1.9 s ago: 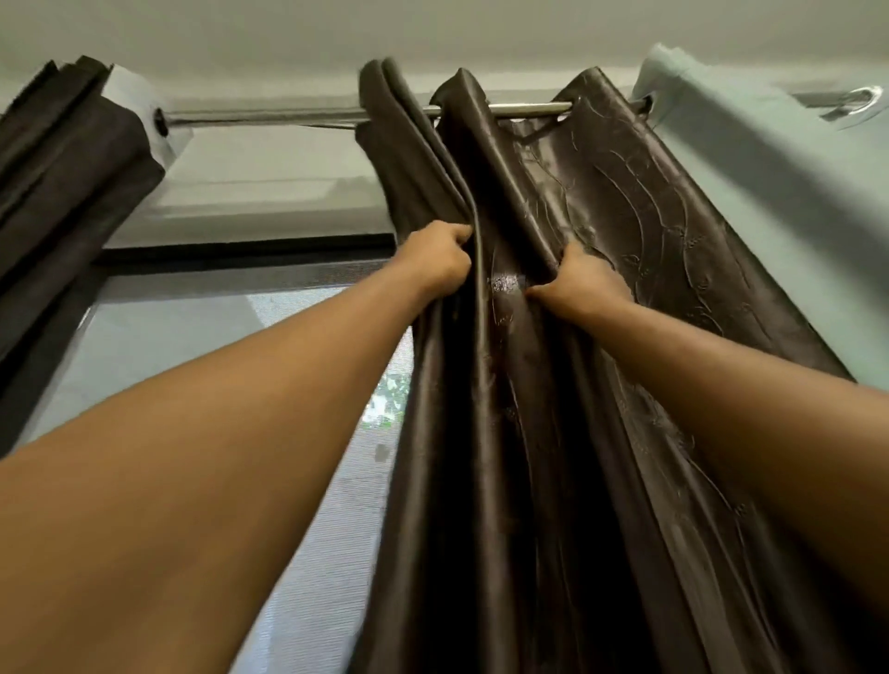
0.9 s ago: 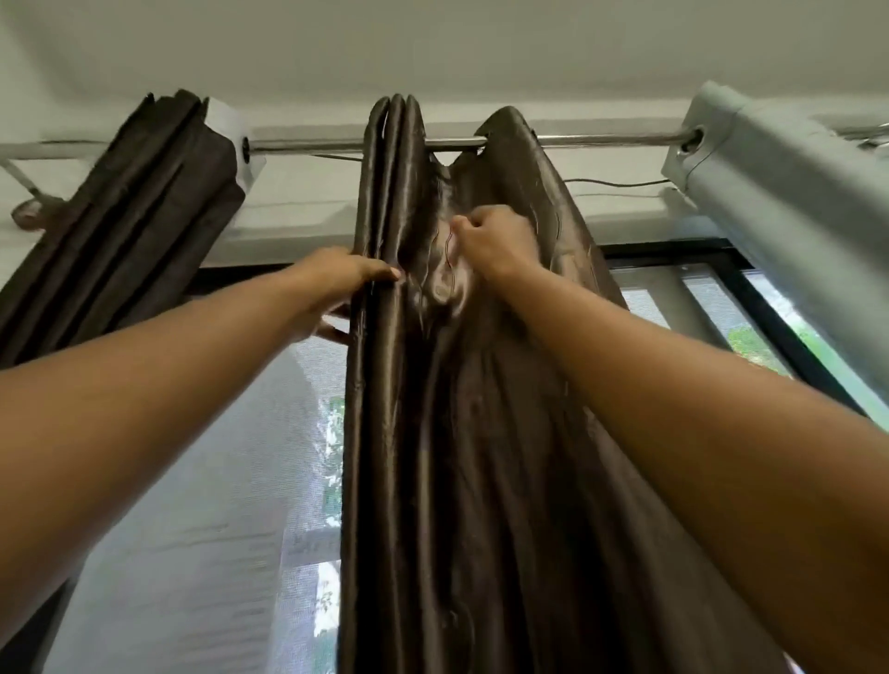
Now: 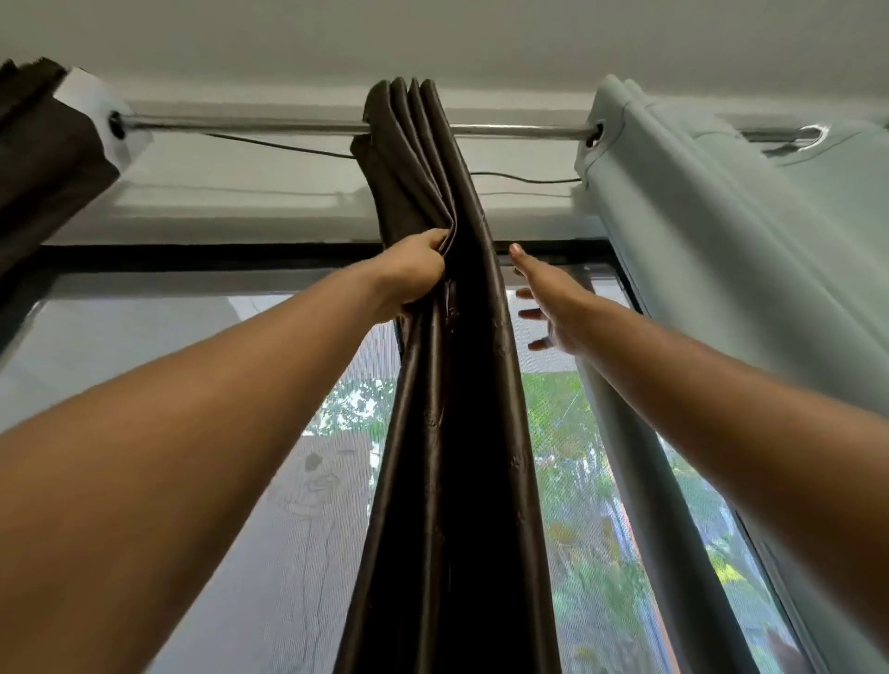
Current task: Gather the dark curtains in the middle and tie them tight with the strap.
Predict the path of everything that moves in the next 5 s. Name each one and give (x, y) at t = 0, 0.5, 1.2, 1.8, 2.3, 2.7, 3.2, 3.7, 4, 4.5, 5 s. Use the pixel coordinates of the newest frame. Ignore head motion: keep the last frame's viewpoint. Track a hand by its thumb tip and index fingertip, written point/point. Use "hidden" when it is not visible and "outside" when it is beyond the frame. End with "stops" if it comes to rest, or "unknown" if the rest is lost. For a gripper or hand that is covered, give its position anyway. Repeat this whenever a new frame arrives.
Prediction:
dark brown satin curtain: (458, 472) (346, 551) (404, 631) outside outside outside outside outside outside outside outside
left hand: (441, 275)/(473, 248) (328, 300)/(343, 266) outside/(376, 640) outside outside outside outside outside outside/(269, 660) outside outside
right hand: (508, 247)/(513, 268) (345, 321)/(359, 288) outside/(414, 612) outside outside outside/(361, 629) outside outside outside outside outside

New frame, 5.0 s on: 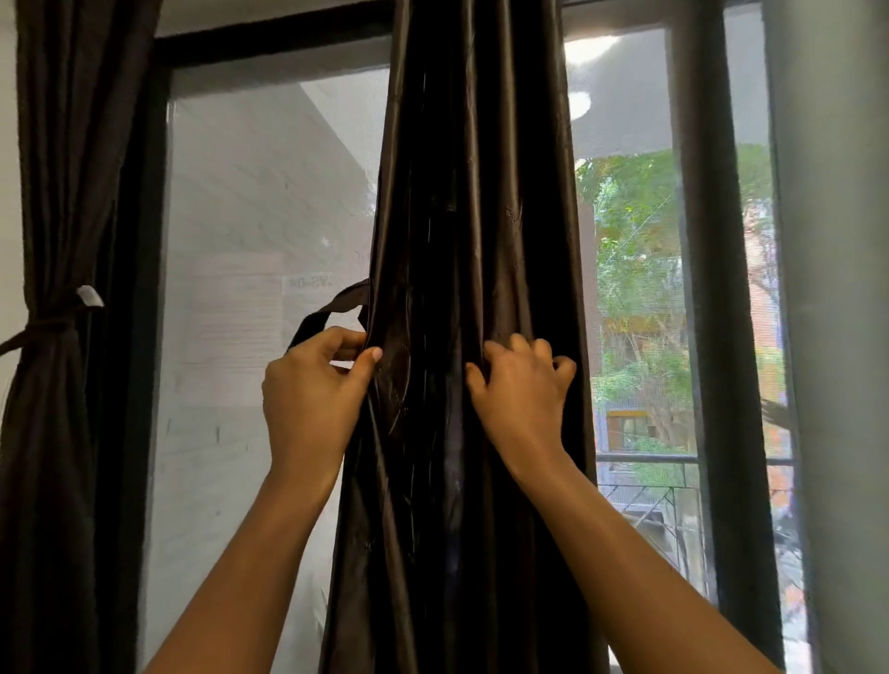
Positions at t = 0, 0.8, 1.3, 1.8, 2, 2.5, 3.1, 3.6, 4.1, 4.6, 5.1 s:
dark brown satin curtain: (465, 333) (458, 310) (457, 315) (454, 312) (458, 303) (453, 304) (454, 299) (473, 301) (509, 317) (478, 307) (519, 306)
left hand: (377, 342)/(369, 332) (408, 322)/(408, 320) (384, 318)/(388, 312) (397, 314)/(397, 314) (401, 319)/(401, 329) (393, 322)/(396, 328) (405, 320)/(413, 321) (419, 310)/(422, 324) (432, 325)/(432, 321) (459, 334)/(459, 321) (501, 318)/(508, 325)
right hand: (470, 358)/(483, 351) (419, 359)/(419, 314) (394, 362)/(395, 319) (401, 374)/(390, 317) (431, 350)/(435, 315) (452, 343)/(454, 317) (415, 343)/(409, 301) (438, 344)/(423, 316) (584, 337)/(612, 305) (467, 345)/(462, 308) (510, 353)/(501, 321)

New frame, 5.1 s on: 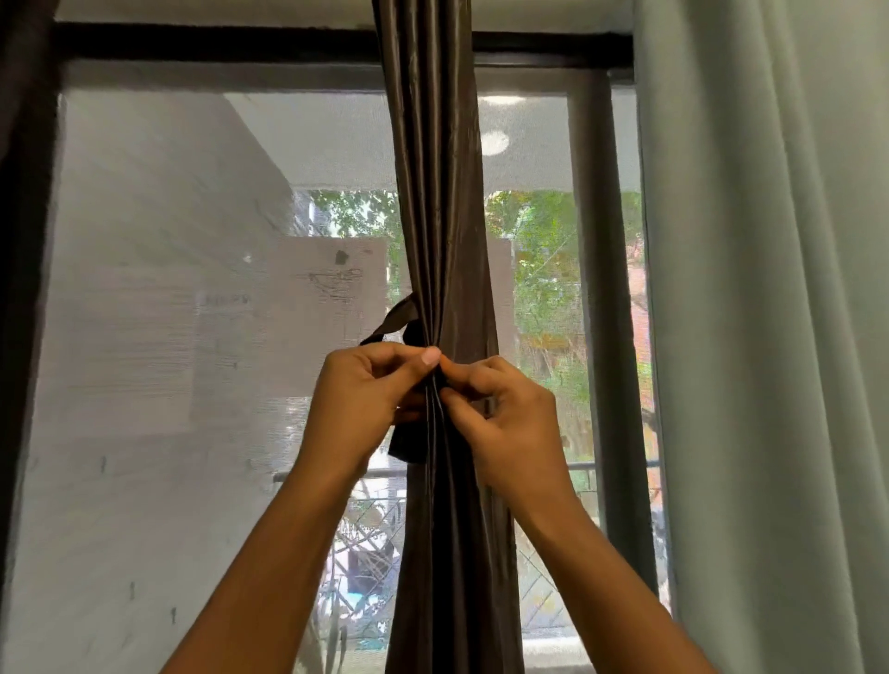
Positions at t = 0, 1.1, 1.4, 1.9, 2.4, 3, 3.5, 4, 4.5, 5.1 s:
dark brown satin curtain: (451, 341) (458, 356) (477, 355) (468, 357) (468, 352) (438, 354) (471, 349) (480, 341) (471, 342) (439, 364)
left hand: (435, 351)/(441, 357) (430, 361)/(413, 351) (449, 368)/(443, 357) (464, 372)/(458, 363) (449, 363)/(461, 368) (427, 360)/(422, 366) (433, 361)/(428, 362) (461, 356)/(467, 358) (454, 349)/(461, 361) (414, 369)/(411, 367)
right hand: (443, 383)/(435, 353) (489, 372)/(496, 368) (519, 382)/(517, 353) (472, 387)/(464, 361) (464, 383)/(455, 357) (466, 391)/(462, 391) (513, 379)/(513, 369) (483, 387)/(467, 352) (462, 392)/(446, 351) (458, 390)/(454, 386)

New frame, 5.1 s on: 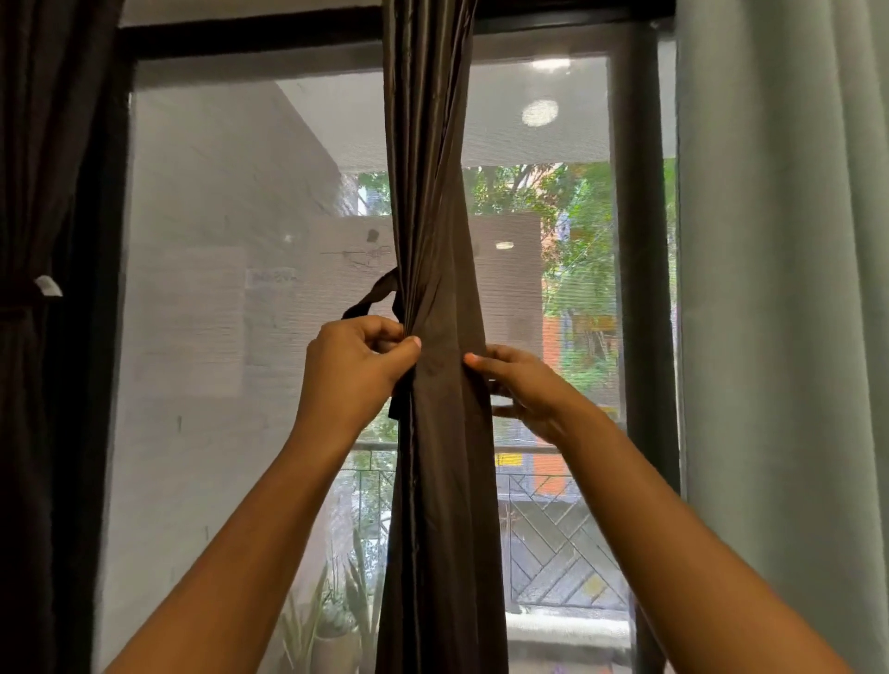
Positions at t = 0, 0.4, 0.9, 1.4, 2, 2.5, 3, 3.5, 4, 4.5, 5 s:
dark brown satin curtain: (442, 333) (449, 337) (457, 324) (449, 322) (451, 321) (416, 330) (390, 335) (450, 320) (454, 316) (447, 297) (441, 310)
left hand: (413, 336)/(412, 335) (406, 340)/(400, 333) (448, 334)/(443, 335) (436, 334)/(445, 339) (444, 330)/(447, 333) (402, 338)/(398, 343) (346, 332)/(333, 329) (446, 330)/(436, 325) (455, 333)/(440, 309) (457, 311)/(448, 267) (419, 317)/(441, 288)
right hand: (461, 358)/(462, 356) (490, 348)/(494, 336) (467, 340)/(465, 338) (450, 358)/(436, 333) (457, 361)/(443, 333) (479, 369)/(466, 352) (440, 352)/(443, 354) (464, 349)/(458, 340) (468, 328)/(458, 318) (455, 298)/(450, 287) (442, 279)/(451, 275)

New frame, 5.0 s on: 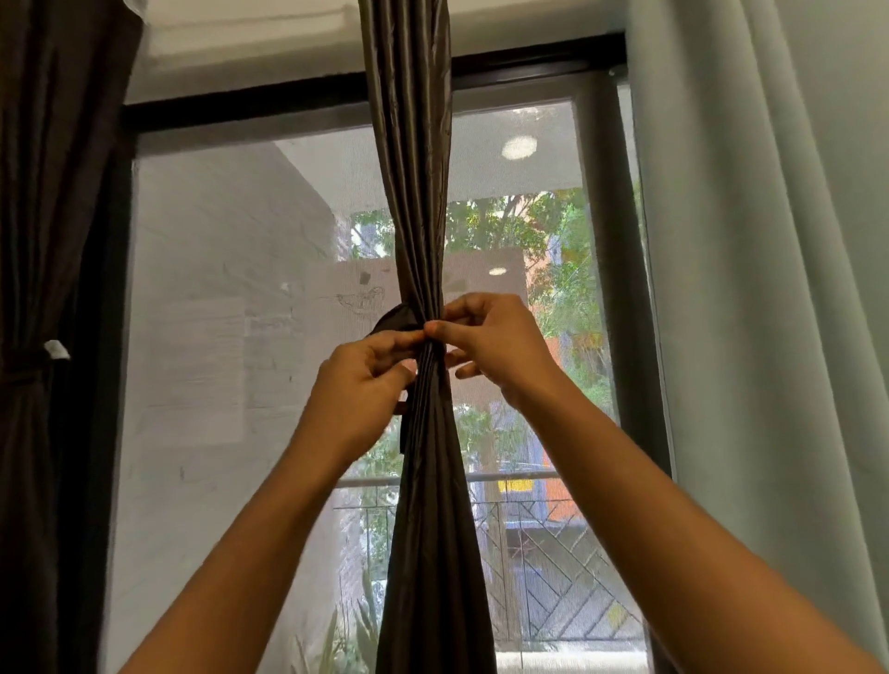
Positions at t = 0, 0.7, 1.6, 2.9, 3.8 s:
dark brown satin curtain: (428, 354) (397, 348) (424, 355) (420, 363) (405, 338)
dark fabric tie strap: (394, 320) (394, 320) (380, 366) (364, 355) (489, 361)
left hand: (408, 362)/(426, 333) (346, 341)/(338, 341) (430, 308)/(412, 301) (427, 300)/(418, 318) (399, 305)/(396, 299)
right hand: (427, 325)/(436, 320) (438, 335)/(440, 328) (435, 332)/(435, 321) (414, 335)/(405, 314) (448, 350)/(451, 365)

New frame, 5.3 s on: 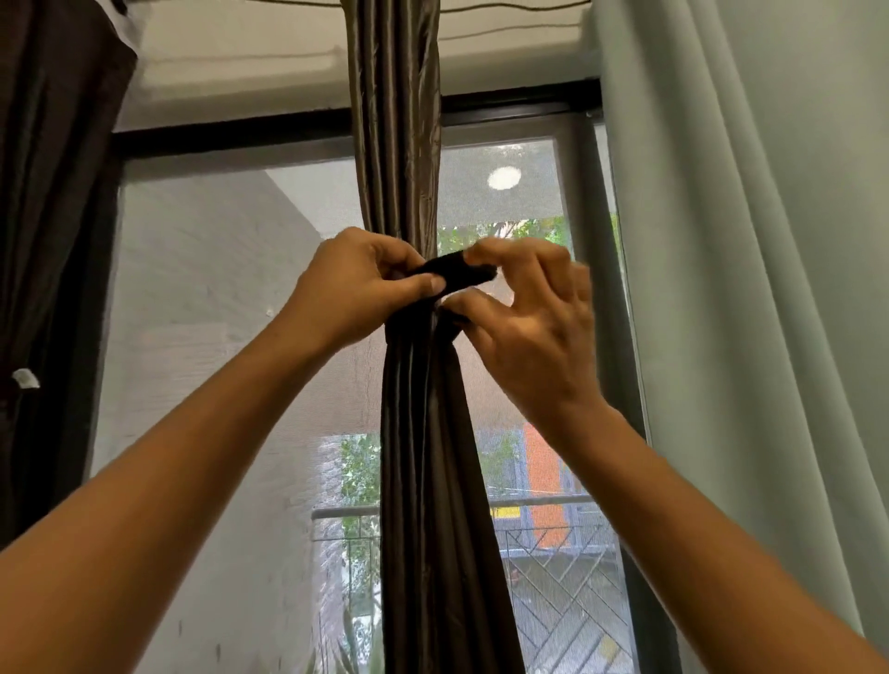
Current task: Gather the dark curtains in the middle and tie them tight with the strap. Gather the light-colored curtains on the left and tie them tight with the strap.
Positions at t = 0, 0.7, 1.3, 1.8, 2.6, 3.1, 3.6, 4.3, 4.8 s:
dark brown satin curtain: (414, 354) (409, 347) (403, 354) (414, 364) (419, 373) stops
dark fabric tie strap: (442, 278) (432, 282) (407, 303) (419, 324) (427, 338) (418, 352) (381, 364) (407, 383) hidden
pale green curtain: (761, 333) (761, 333) (761, 333) (761, 333) (761, 333) (761, 333) (761, 333) (761, 333) outside
left hand: (443, 275)/(439, 278) (427, 276)/(441, 267) (407, 297)/(425, 282) (401, 330)/(412, 315) (409, 332)/(404, 323) (348, 371)/(350, 374) (323, 388)/(333, 387) (640, 432)/(635, 412) (774, 143)/(687, 132)
right hand: (451, 287)/(459, 291) (456, 281)/(451, 264) (416, 322)/(416, 290) (439, 313)/(446, 302) (430, 309)/(440, 314) (475, 317)/(476, 327) (437, 348)/(440, 355) (729, 440)/(726, 427) outside

